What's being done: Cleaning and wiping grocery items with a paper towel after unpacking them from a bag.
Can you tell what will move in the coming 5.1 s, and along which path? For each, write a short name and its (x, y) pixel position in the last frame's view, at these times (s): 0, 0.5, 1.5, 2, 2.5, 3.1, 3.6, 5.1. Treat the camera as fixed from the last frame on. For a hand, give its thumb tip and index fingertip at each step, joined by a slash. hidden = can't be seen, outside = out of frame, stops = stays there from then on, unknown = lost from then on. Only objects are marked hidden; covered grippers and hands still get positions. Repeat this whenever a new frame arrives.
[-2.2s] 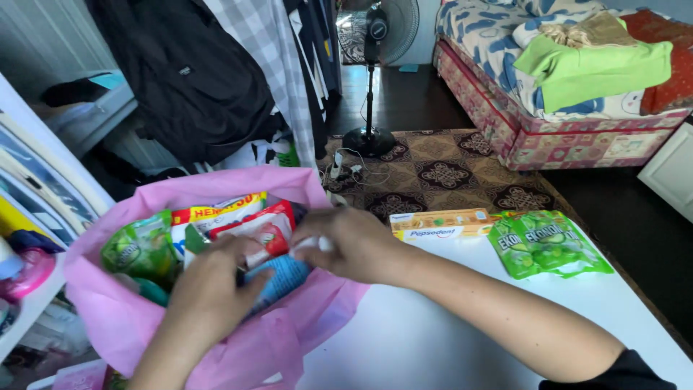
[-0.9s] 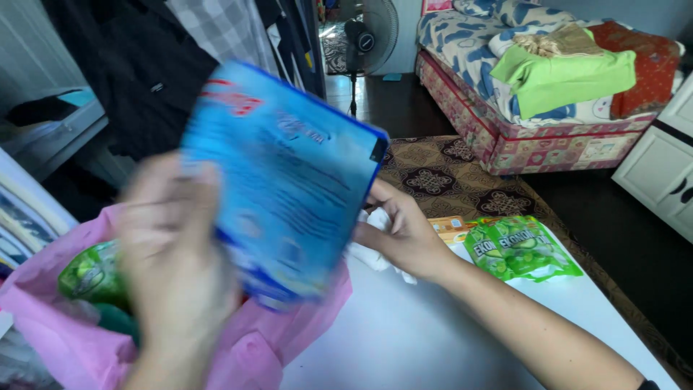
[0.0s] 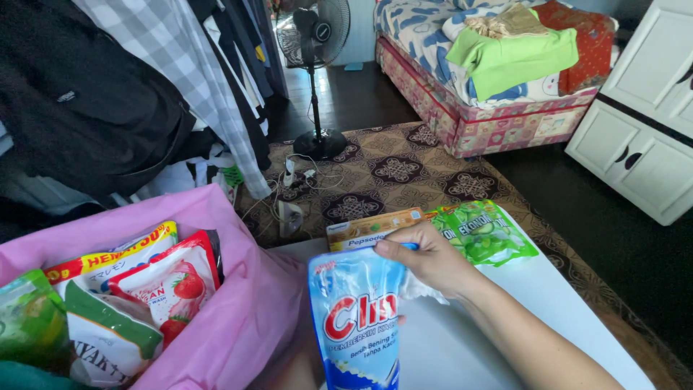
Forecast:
blue Cling glass cleaner pouch: (361, 323) (366, 294) (363, 292) (362, 292) (355, 319) (363, 302) (363, 302) (383, 328)
crumpled white paper towel: (420, 286) (422, 272) (425, 272) (420, 285) (411, 281) (405, 268) (404, 265) (353, 354)
left hand: (340, 302)/(388, 278) (385, 338)/(377, 299) (378, 328)/(368, 290) (399, 340)/(320, 278) (361, 345)/(358, 288) (331, 319)/(356, 300) (363, 332)/(359, 293) (370, 386)/(327, 283)
right hand: (370, 247)/(371, 268) (385, 227)/(379, 245) (384, 243)/(372, 244) (378, 251)/(405, 267) (370, 254)/(357, 240) (380, 247)/(386, 247) (389, 238)/(386, 240) outside/(338, 348)

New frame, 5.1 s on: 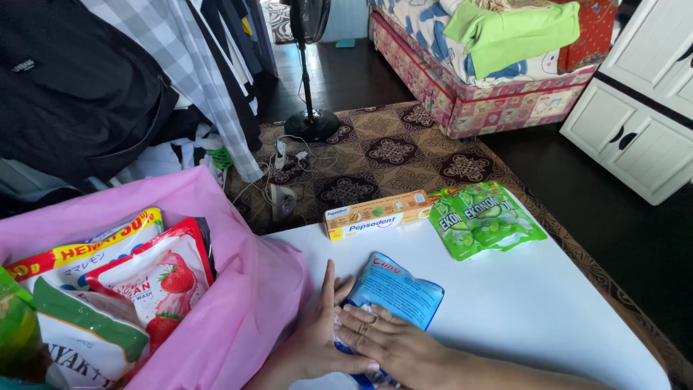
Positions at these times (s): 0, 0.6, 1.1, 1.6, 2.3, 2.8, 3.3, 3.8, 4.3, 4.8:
blue Cling glass cleaner pouch: (386, 310) (385, 308) (385, 307) (377, 312) (383, 305) (374, 317) (373, 317) (373, 317) (380, 313) (379, 310)
crumpled white paper towel: (355, 336) (346, 331) (351, 314) (368, 275) (344, 311) (371, 268) (372, 265) (365, 275) (341, 312) (342, 316)
left hand: (373, 367)/(327, 265) (374, 364)/(329, 264) (364, 347)/(343, 321) (347, 358)/(346, 355) (345, 354)/(341, 360) (358, 363)/(346, 353) (353, 361)/(333, 362) (356, 362)/(331, 366) stops
right hand: (366, 374)/(339, 330) (370, 382)/(339, 327) (374, 372)/(347, 310) (384, 328)/(362, 278) (374, 355)/(342, 312) (384, 316)/(364, 275) (386, 310)/(365, 272) (385, 325)/(357, 284) (377, 367)/(338, 326) (374, 379)/(334, 327)

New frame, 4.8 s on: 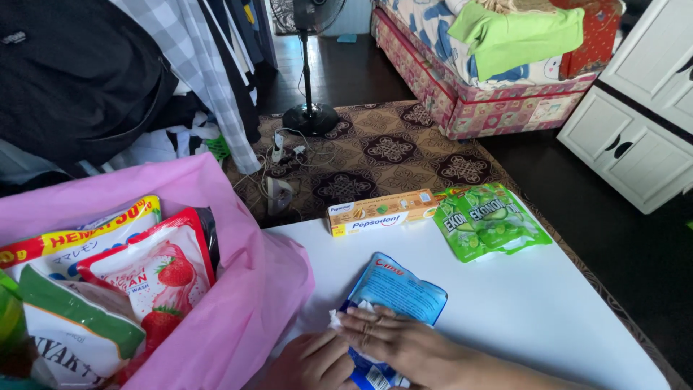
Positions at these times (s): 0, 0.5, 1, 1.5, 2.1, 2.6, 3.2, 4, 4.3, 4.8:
blue Cling glass cleaner pouch: (387, 314) (381, 323) (382, 325) (386, 312) (375, 307) (372, 308) (374, 309) (376, 313) stops
crumpled white paper towel: (349, 320) (364, 285) (375, 267) (423, 225) (376, 272) (374, 267) (368, 273) (380, 256) (338, 306) (365, 280)
left hand: (359, 371)/(331, 373) (370, 361)/(374, 362) (378, 375)/(392, 361) (340, 346)/(363, 327) (331, 342)/(320, 292) (317, 333)/(333, 317) (316, 330)/(333, 321) (316, 339)/(333, 303) (316, 340)/(329, 320) (317, 338)/(332, 304)
right hand: (384, 388)/(339, 330) (390, 342)/(360, 289) (390, 299)/(369, 273) (449, 232)/(429, 236) (387, 297)/(371, 274) (387, 309)/(366, 273) (383, 325)/(363, 283) (386, 300)/(374, 261) (369, 373)/(335, 317) (379, 333)/(362, 291)

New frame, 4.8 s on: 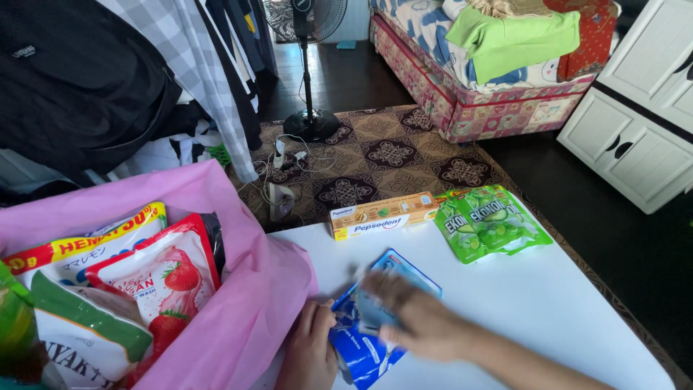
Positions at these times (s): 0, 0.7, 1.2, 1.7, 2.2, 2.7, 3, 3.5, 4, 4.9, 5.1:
crumpled white paper towel: (367, 283) (411, 249) (442, 293) (426, 242) (373, 274) (358, 298) (374, 268) (387, 257) (369, 261) (361, 302) (358, 322)
left hand: (320, 341)/(335, 307) (342, 370)/(373, 326) (348, 373)/(369, 333) (352, 361)/(371, 319) (352, 360)/(341, 291) (341, 365)/(352, 306) (342, 344)/(346, 344) (355, 347)/(345, 356) (356, 351)/(344, 361) (347, 346)/(339, 366) (342, 346)/(337, 368)
right hand: (382, 333)/(364, 293) (423, 250)/(415, 255) (443, 274)/(433, 271) (442, 250)/(445, 260) (385, 315)/(364, 284) (378, 317)/(357, 306) (388, 294)/(373, 275) (400, 279)/(387, 263) (380, 299)/(360, 275) (376, 349)/(349, 290) (374, 375)/(340, 317)

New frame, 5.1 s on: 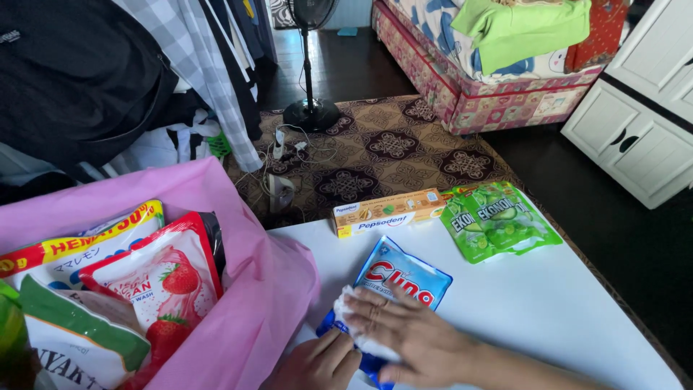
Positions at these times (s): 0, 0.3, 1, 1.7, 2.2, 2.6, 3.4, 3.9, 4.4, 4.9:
crumpled white paper towel: (362, 324) (393, 261) (395, 259) (382, 257) (369, 287) (361, 289) (400, 273) (376, 324) (369, 340) (416, 257)
left hand: (344, 347)/(339, 370) (365, 362)/(347, 363) (364, 356)/(350, 356) (355, 348)/(347, 359) (350, 343)/(344, 364) (346, 346)/(341, 368) (370, 359)/(348, 363) (346, 347)/(339, 371) (344, 347)/(337, 373) (345, 365)/(354, 341)
right hand: (379, 380)/(343, 318) (401, 305)/(385, 256) (400, 298)/(385, 256) (388, 298)/(373, 257) (383, 332)/(359, 294) (384, 354)/(355, 295) (404, 319)/(389, 277) (391, 385)/(372, 324) (388, 377)/(362, 344) (415, 293)/(412, 260)

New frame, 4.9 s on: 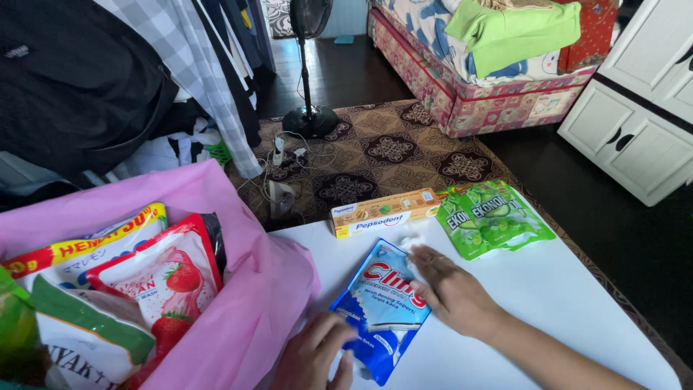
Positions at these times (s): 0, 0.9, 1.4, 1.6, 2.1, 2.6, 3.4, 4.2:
blue Cling glass cleaner pouch: (379, 309) (393, 314) (394, 329) (390, 327) (378, 316) (369, 311) (371, 312) (395, 266)
crumpled white paper towel: (414, 251) (443, 260) (427, 271) (424, 264) (439, 210) (429, 289) (429, 286) (456, 235)
left hand: (346, 356)/(355, 333) (356, 321)/(351, 301) (360, 326)/(360, 319) (361, 326)/(360, 318) (366, 329)/(360, 296) (357, 324)/(349, 283) (358, 322)/(350, 282) (385, 286)/(378, 264)
right hand: (413, 286)/(410, 255) (432, 269)/(433, 266) (418, 285)/(423, 283) (416, 275)/(415, 272) (421, 214)/(406, 193) (419, 255)/(394, 270) (406, 285)/(389, 271) (429, 238)/(431, 232)

